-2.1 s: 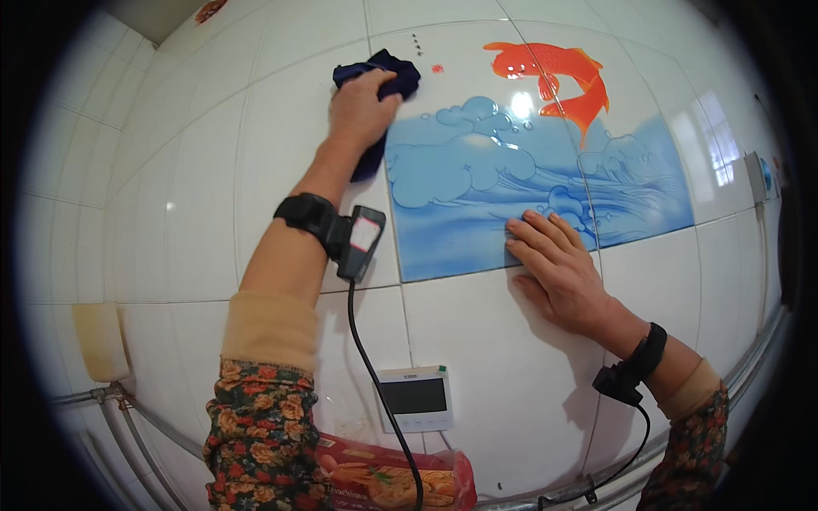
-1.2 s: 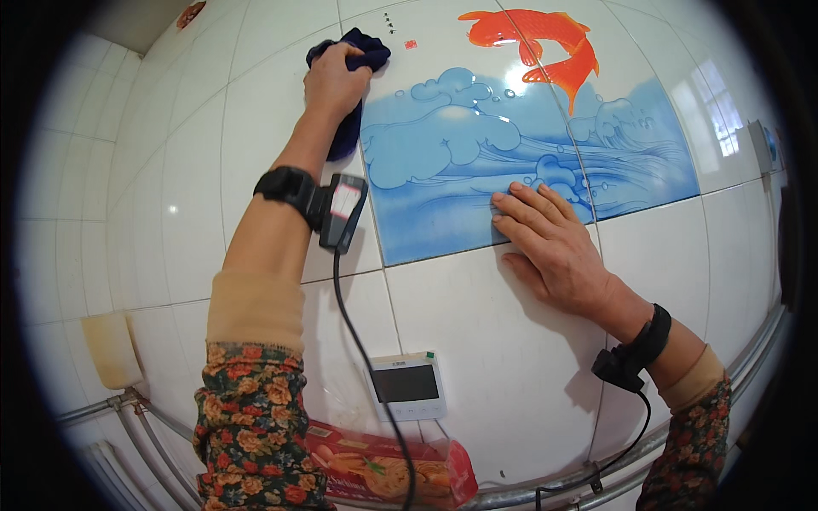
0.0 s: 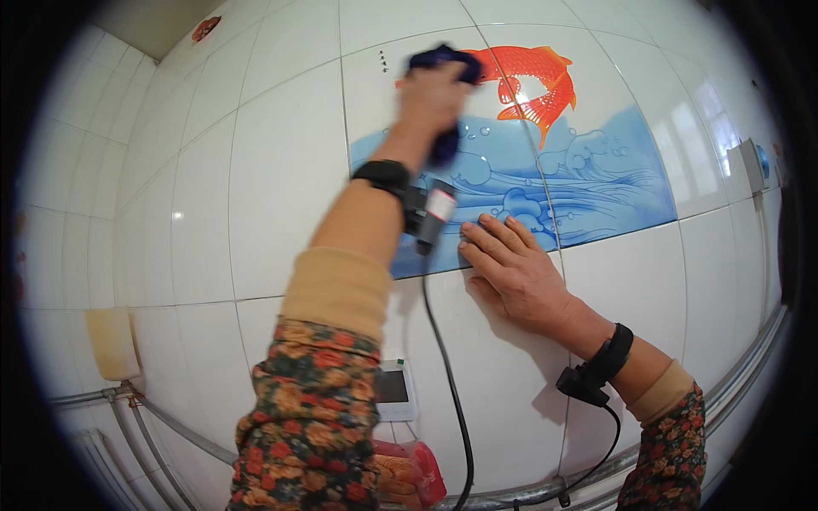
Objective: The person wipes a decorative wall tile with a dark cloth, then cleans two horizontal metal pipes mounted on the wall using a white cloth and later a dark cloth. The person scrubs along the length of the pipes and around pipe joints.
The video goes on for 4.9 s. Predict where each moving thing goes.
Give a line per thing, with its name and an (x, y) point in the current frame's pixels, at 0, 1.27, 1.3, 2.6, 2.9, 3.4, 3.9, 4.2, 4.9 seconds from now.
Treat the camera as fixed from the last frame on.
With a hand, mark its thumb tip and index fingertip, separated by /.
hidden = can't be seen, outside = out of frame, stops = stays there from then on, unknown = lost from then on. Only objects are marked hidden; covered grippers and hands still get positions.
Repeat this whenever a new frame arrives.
dark blue cloth: (446, 69) (371, 133) (389, 134) (542, 243) (452, 356) (664, 242) (553, 393) (656, 346) (509, 439)
left hand: (460, 85)/(454, 69) (406, 137)/(386, 116) (421, 143)/(401, 123) (539, 502)/(557, 479) outside/(501, 501) (474, 497)/(473, 481) (469, 486)/(465, 469) (473, 488)/(471, 472) (449, 486)/(447, 468)
right hand: (479, 281)/(471, 250) (575, 343)/(565, 320) (576, 347)/(567, 325) (531, 264)/(541, 243) (457, 389)/(445, 366) (655, 244)/(661, 229) (569, 412)/(553, 396) (658, 362)/(656, 342) (541, 455)/(520, 459)

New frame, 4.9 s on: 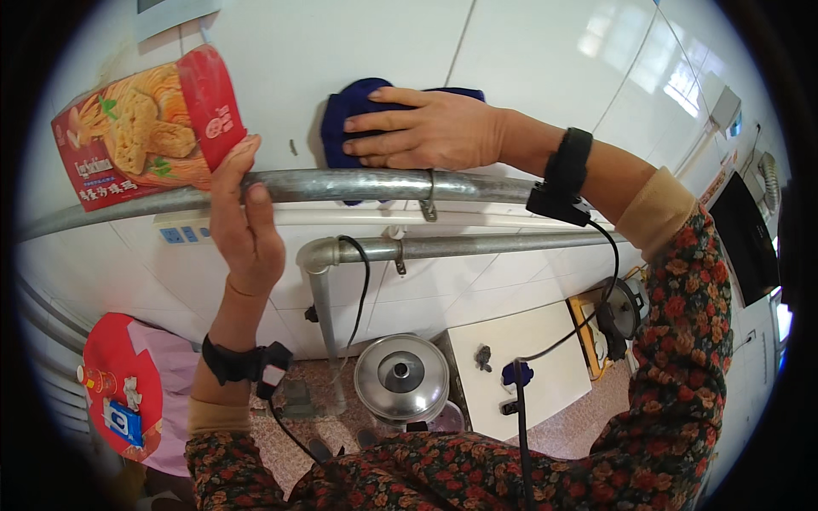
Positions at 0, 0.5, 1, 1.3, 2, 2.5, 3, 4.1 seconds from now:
dark blue cloth: (358, 121) (598, 143) (505, 218) (468, 216) (575, 191) (572, 185) (534, 203) (603, 192)
left hand: (253, 183)/(250, 148) (259, 182)/(252, 144) (266, 189)/(260, 149) (261, 187)/(256, 148) (261, 187)/(256, 147) (277, 182)/(274, 147) (280, 182)/(278, 151) (312, 189)/(315, 162)
right hand: (402, 161)/(370, 160) (617, 166)/(621, 145) (487, 199)/(494, 199) (487, 210)/(488, 202) (570, 191)/(574, 184) (583, 183)/(587, 174) (556, 192)/(554, 177) (615, 188)/(615, 176)

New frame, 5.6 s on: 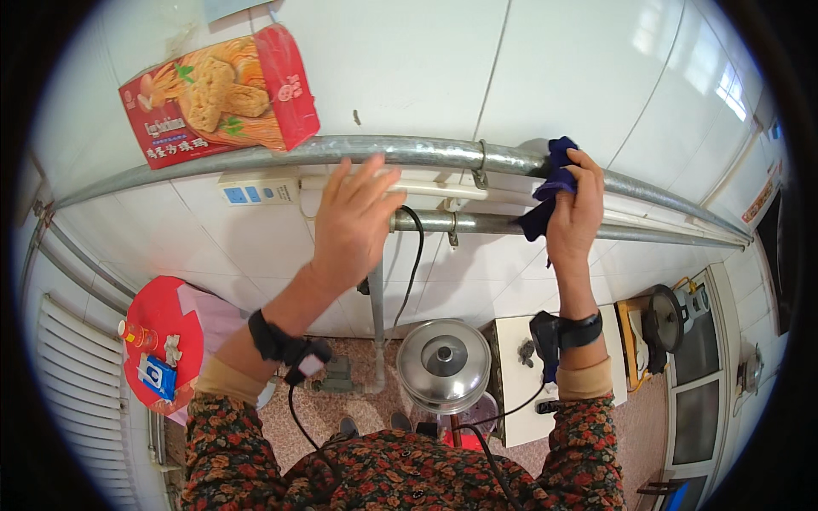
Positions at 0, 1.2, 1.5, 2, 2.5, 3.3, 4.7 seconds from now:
dark blue cloth: (550, 187) (403, 190) (401, 161) (417, 370) (386, 422) (357, 366) (288, 380)
small crumpled white wipe: (173, 342) (173, 342) (173, 342) (173, 342) (179, 342) (352, 323) (352, 126)
long crumpled white wipe: (173, 355) (173, 355) (173, 355) (173, 355) (184, 353) (351, 335) (354, 149)
left hand: (378, 215)/(399, 198) (306, 349)/(307, 339) (309, 385)/(308, 375) (183, 347)/(177, 337) (176, 352)/(172, 341) (350, 330)/(354, 319) (298, 333)/(308, 324)
right hand: (569, 192)/(566, 173) (428, 144)/(390, 115) (438, 143)/(396, 115) (433, 351)/(417, 338) (391, 410)/(383, 398) (359, 371)/(357, 359) (398, 150)/(390, 144)

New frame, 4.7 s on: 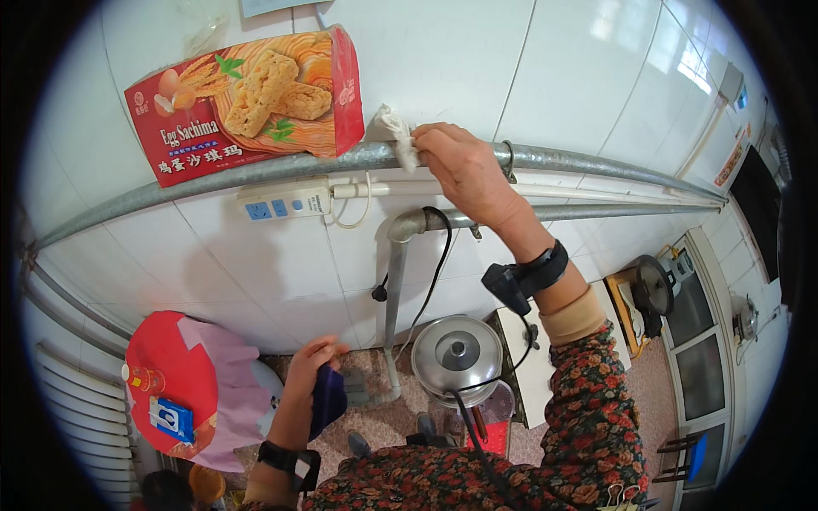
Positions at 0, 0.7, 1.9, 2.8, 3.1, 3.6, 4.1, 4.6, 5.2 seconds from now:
dark blue cloth: (327, 399) (455, 295) (415, 311) (458, 300) (420, 322) (424, 330) (375, 344) (398, 350) (371, 366)
small crumpled white wipe: (396, 132) (478, 165) (508, 153) (540, 166) (619, 164) (582, 164) (578, 155) (608, 159) (594, 153)
long crumpled white wipe: (406, 153) (483, 217) (436, 219) (485, 211) (437, 244) (425, 266) (406, 279) (409, 285) (371, 307)
left hand: (330, 348)/(337, 338) (468, 210)/(469, 203) (409, 234)/(407, 224) (438, 226)/(432, 218) (392, 251)/(386, 242) (386, 274)/(382, 265) (375, 288)/(371, 280) (374, 294)/(371, 285) (346, 312)/(343, 304)
right hand: (434, 154)/(428, 149) (502, 176)/(499, 169) (515, 160)/(523, 155) (541, 173)/(539, 170) (625, 171)/(622, 167) (590, 168)/(585, 160) (583, 158)/(583, 159) (613, 154)/(614, 159) (600, 153)/(601, 151)

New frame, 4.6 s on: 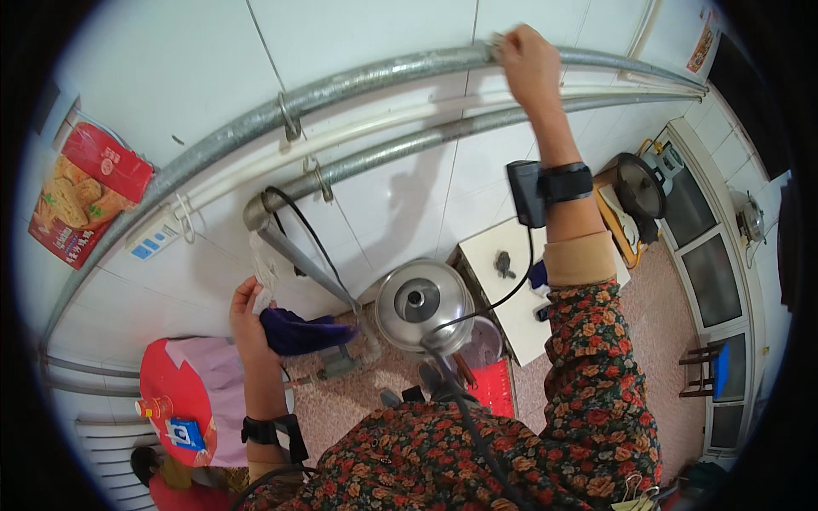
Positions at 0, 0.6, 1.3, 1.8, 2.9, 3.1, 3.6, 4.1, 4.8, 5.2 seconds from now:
dark blue cloth: (299, 333) (292, 350) (300, 333) (311, 336) (305, 345) (285, 357) (298, 367) (293, 365) (302, 366) (317, 355)
small crumpled white wipe: (497, 47) (472, 45) (504, 49) (554, 53) (505, 50) (462, 49) (448, 51) (482, 52) (337, 80) (341, 82)
long crumpled white wipe: (263, 277) (258, 300) (282, 276) (289, 283) (262, 307) (260, 309) (264, 324) (265, 329) (273, 327) (278, 321)
left hand: (257, 286)/(256, 277) (254, 305)/(252, 297) (274, 283)/(273, 276) (285, 290)/(285, 284) (257, 305)/(257, 293) (254, 315)/(254, 302) (260, 329)/(255, 319) (262, 327)/(259, 319) (269, 327)/(267, 322) (274, 323)/(269, 317)
right hand: (500, 38)/(506, 44) (478, 42)/(482, 40) (519, 58)/(515, 56) (564, 52)/(560, 51) (527, 57)/(531, 53) (476, 67)/(470, 60) (470, 58)/(464, 54) (496, 64)/(491, 58) (363, 100)/(351, 85) (367, 95)/(363, 92)

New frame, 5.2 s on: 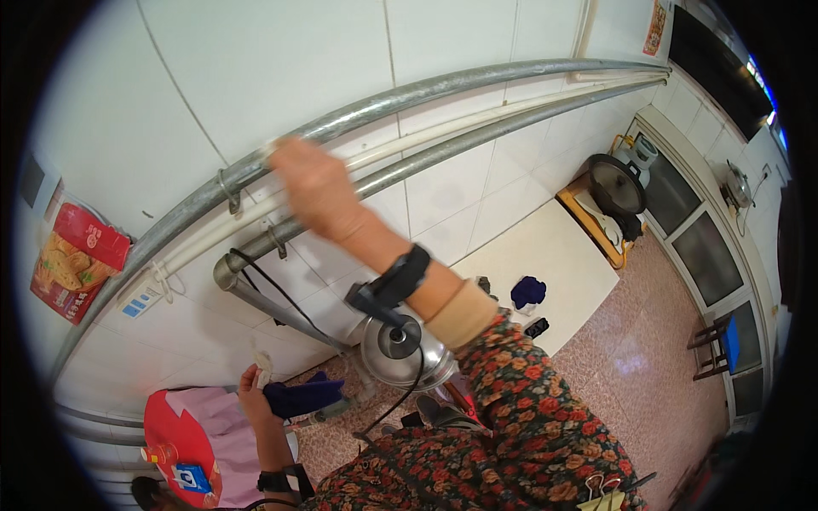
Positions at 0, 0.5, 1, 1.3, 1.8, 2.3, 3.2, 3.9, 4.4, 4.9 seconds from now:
dark blue cloth: (302, 397) (291, 420) (316, 399) (309, 408) (304, 422) (279, 434) (258, 449) (267, 432) stops
small crumpled white wipe: (268, 153) (473, 134) (479, 130) (364, 180) (367, 178) (385, 161) (351, 178) (403, 158) (403, 164) (431, 163)
long crumpled white wipe: (262, 368) (263, 386) (279, 376) (287, 371) (279, 385) (244, 407) (238, 418) (240, 411) (235, 410) (239, 404)
left hand: (258, 370)/(254, 365) (260, 389)/(258, 385) (275, 379)/(274, 375) (284, 379)/(281, 374) (273, 392)/(272, 386) (242, 412)/(241, 407) (237, 424)/(236, 420) (238, 414)/(237, 410) (233, 413)/(232, 409) (239, 411)/(237, 406)
right hand: (293, 161)/(288, 159) (474, 134)/(478, 127) (475, 128)/(477, 129) (379, 181)/(381, 181) (366, 176)/(368, 175) (380, 160)/(386, 158) (351, 178)/(363, 171) (402, 160)/(410, 160) (408, 169)/(406, 167) (437, 177)/(433, 161)

